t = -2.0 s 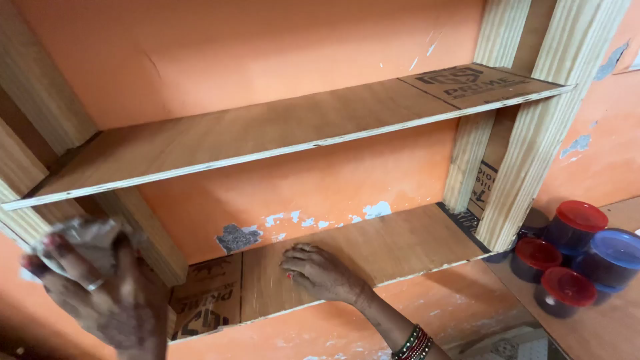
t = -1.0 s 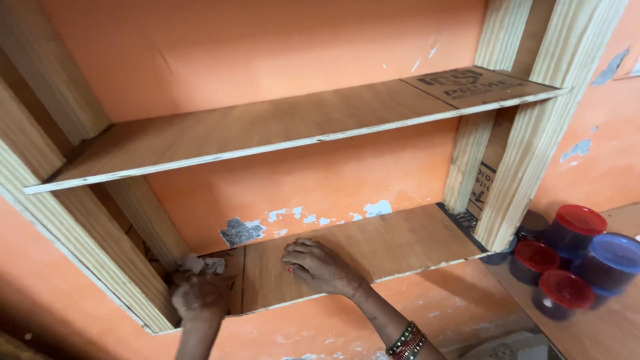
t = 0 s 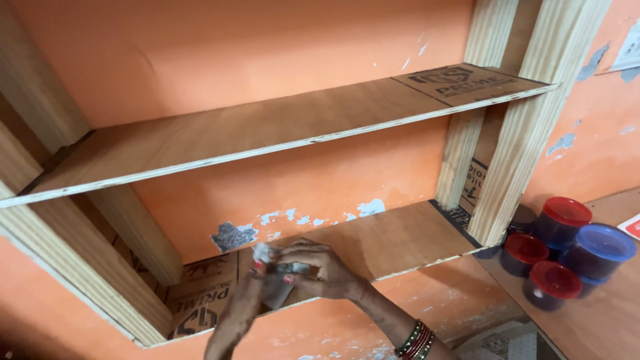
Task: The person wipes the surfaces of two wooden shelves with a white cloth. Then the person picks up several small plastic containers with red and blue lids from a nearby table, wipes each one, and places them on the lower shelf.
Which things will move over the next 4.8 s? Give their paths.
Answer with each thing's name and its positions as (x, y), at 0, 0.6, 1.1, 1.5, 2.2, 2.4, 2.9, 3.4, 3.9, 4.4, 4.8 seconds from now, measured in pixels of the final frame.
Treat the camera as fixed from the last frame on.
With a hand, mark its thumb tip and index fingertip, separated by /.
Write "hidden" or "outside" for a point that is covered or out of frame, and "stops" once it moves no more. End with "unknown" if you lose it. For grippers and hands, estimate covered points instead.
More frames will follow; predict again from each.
white cloth: (276, 274) (246, 269) (401, 219) (423, 248) (431, 227) (433, 207) (475, 158) (441, 245) (388, 214) (322, 276) (396, 213)
left hand: (260, 276)/(260, 267) (223, 282)/(209, 269) (291, 290)/(273, 272) (322, 278)/(298, 256) (321, 276)/(299, 257) (320, 277)/(299, 257) (317, 275)/(298, 256) (314, 276)/(296, 259) (312, 275)/(292, 262) (283, 286)/(256, 265) (258, 277)/(244, 269)
right hand: (284, 280)/(275, 263) (243, 286)/(224, 277) (411, 224)/(397, 209) (424, 222)/(421, 213) (440, 217)/(432, 210) (439, 213)/(440, 206) (483, 186)/(470, 171) (459, 241)/(451, 230) (386, 232)/(376, 216) (335, 277)/(324, 275) (390, 227)/(388, 220)

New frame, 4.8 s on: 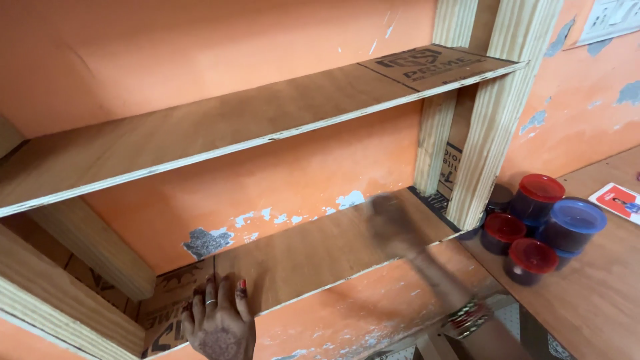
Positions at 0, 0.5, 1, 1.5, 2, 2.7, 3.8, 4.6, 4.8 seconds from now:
white cloth: (380, 205) (348, 237) (322, 233) (318, 227) (261, 256) (218, 293) (273, 244) (295, 261) (252, 262)
left hand: (240, 283)/(225, 276) (240, 286)/(224, 282) (238, 287)/(226, 279) (242, 286)/(226, 279) (242, 283)/(223, 272) (229, 287)/(212, 277) (293, 259)/(285, 238) (296, 272)/(301, 249) (265, 266)/(268, 250)
right hand: (374, 220)/(372, 212) (350, 248)/(341, 233) (332, 253)/(327, 235) (315, 247)/(313, 234) (265, 275)/(256, 251) (311, 239)/(314, 234) (315, 240)/(313, 230) (324, 237)/(318, 228) (324, 234)/(317, 226)

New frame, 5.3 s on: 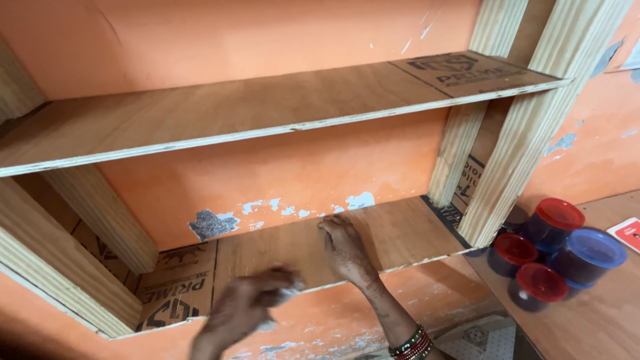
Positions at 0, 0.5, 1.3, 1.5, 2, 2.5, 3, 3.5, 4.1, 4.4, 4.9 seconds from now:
white cloth: (276, 297) (277, 255) (274, 262) (306, 239) (298, 252) (346, 263) (482, 45) (327, 86) (426, 68) (304, 114) (377, 81)
left hand: (273, 293)/(287, 275) (278, 277)/(286, 252) (261, 244)/(246, 231) (277, 250)/(256, 243) (267, 247)/(258, 241) (261, 239)/(258, 230) (202, 112)/(186, 120) (202, 117)/(195, 137) (211, 111)/(201, 119) (209, 116)/(196, 119) (223, 115)/(210, 129)
right hand: (328, 231)/(321, 225) (332, 230)/(323, 220) (275, 264)/(271, 247) (308, 250)/(311, 236) (310, 264)/(308, 248) (342, 276)/(347, 263) (493, 52)/(494, 38) (333, 100)/(325, 79) (412, 72)/(404, 70) (319, 127)/(300, 109) (364, 86)/(365, 90)

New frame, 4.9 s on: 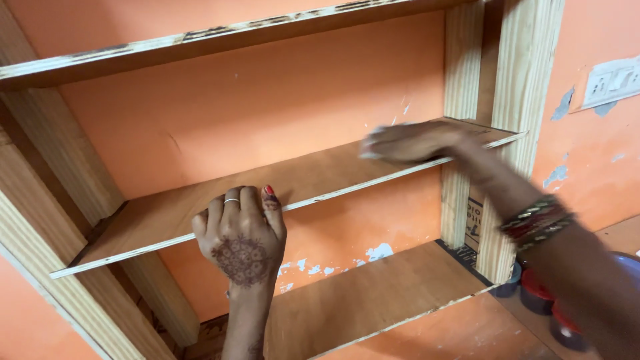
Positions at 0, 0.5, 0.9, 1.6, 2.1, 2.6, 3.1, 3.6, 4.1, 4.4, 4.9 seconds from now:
white cloth: (374, 145) (319, 163) (246, 197) (171, 209) (225, 219) (298, 192) (241, 193) (159, 243) (280, 199) (287, 186) (296, 161)
left hand: (265, 187)/(255, 198) (173, 197)/(163, 196) (216, 141)/(210, 154) (243, 205)/(230, 212) (250, 209)/(245, 197) (305, 197)/(309, 174) (253, 189)/(258, 170) (180, 221)/(192, 198) (278, 166)/(270, 167) (228, 149)/(223, 148) (245, 175)/(228, 183)
right hand: (364, 151)/(366, 153) (310, 177)/(296, 166) (263, 168)/(259, 164) (337, 163)/(337, 164) (341, 164)/(334, 158) (340, 163)/(331, 159) (340, 164)/(335, 161) (351, 161)/(341, 152) (336, 145)/(325, 140) (261, 191)/(257, 185) (332, 178)/(320, 172)

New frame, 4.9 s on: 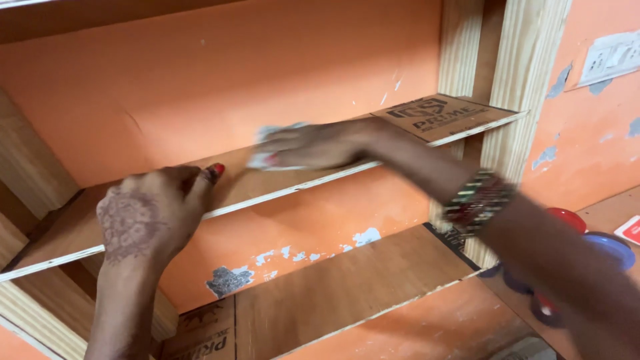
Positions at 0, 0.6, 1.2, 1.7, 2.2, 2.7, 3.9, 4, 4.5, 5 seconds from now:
white cloth: (274, 148) (344, 139) (420, 118) (433, 209) (373, 259) (330, 274) (287, 327) (328, 316) (319, 325) (436, 259)
left hand: (212, 166)/(195, 174) (220, 174)/(202, 181) (224, 173)/(204, 181) (192, 216)/(177, 202) (226, 339)/(216, 335) (233, 344)/(222, 331) (278, 351)/(250, 332) (283, 346)/(261, 332) (283, 347)/(271, 333) (261, 351)/(258, 336)
right hand: (314, 168)/(302, 160) (350, 153)/(335, 134) (410, 118)/(411, 110) (443, 229)/(427, 210) (381, 285)/(367, 270) (324, 304)/(324, 282) (303, 355)/(287, 336) (343, 336)/(329, 314) (331, 353)/(323, 326) (430, 278)/(430, 257)

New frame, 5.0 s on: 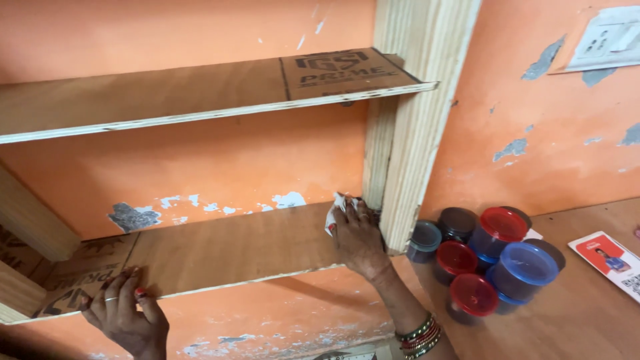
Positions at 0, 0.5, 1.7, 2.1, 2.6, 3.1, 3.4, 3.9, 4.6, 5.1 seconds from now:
white cloth: (340, 211) (318, 205) (311, 245) (387, 243) (425, 236) (397, 241) (404, 263) (397, 256) (405, 248) (428, 261)
small plastic container with red lid: (471, 300) (471, 300) (471, 300) (471, 300) (458, 263) (442, 266) (438, 263) (446, 254) (445, 260) (445, 252)
left hand: (138, 292)/(140, 277) (126, 304)/(128, 288) (359, 292)/(338, 277) (443, 286)/(410, 262) (431, 270)/(396, 257) (429, 269)/(394, 256) (418, 267)/(387, 258) (422, 267)/(392, 254) (411, 265)/(391, 257) (424, 270)/(377, 259)
right hand: (330, 229)/(335, 209) (306, 227)/(308, 207) (329, 264)/(314, 251) (402, 256)/(392, 241) (438, 243)/(429, 233) (413, 251)/(407, 247) (411, 267)/(410, 262) (408, 262)/(405, 257) (413, 262)/(407, 245) (438, 256)/(429, 248)

